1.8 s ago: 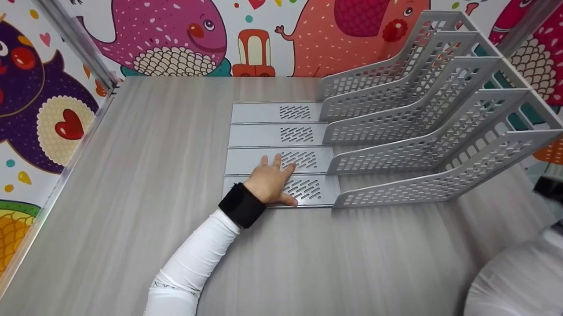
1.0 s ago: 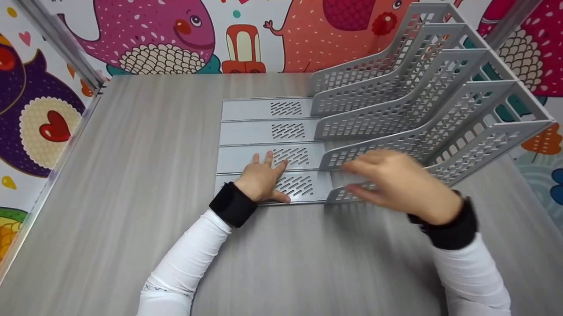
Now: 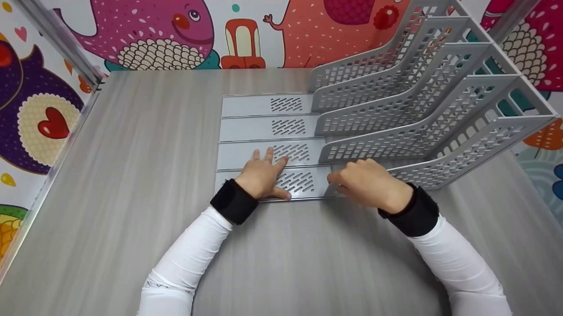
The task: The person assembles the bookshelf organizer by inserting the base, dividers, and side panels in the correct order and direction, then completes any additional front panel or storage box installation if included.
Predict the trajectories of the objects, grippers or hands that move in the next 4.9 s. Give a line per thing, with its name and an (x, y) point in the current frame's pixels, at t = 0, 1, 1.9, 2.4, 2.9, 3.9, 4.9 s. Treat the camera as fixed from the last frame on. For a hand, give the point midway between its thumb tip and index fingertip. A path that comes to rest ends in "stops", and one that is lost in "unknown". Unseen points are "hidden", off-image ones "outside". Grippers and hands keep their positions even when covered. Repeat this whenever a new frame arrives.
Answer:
right hand: (336, 191) (324, 156) (332, 155) unknown

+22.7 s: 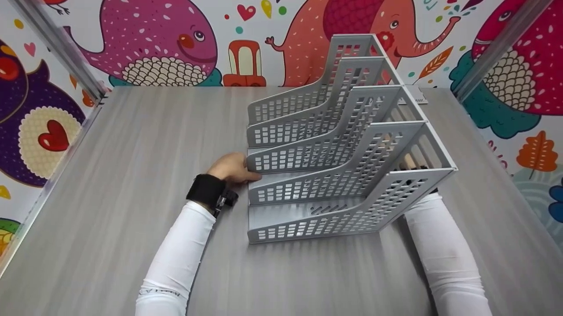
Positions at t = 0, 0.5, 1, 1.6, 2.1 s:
flat gray slotted base panel: (308, 185) (308, 185) (307, 183) (307, 173) (283, 170)
gray perforated divider rack: (345, 153) (345, 152) (346, 152) (367, 144) (348, 146)
left hand: (256, 182) (255, 183) (254, 185) (255, 172) (236, 135)

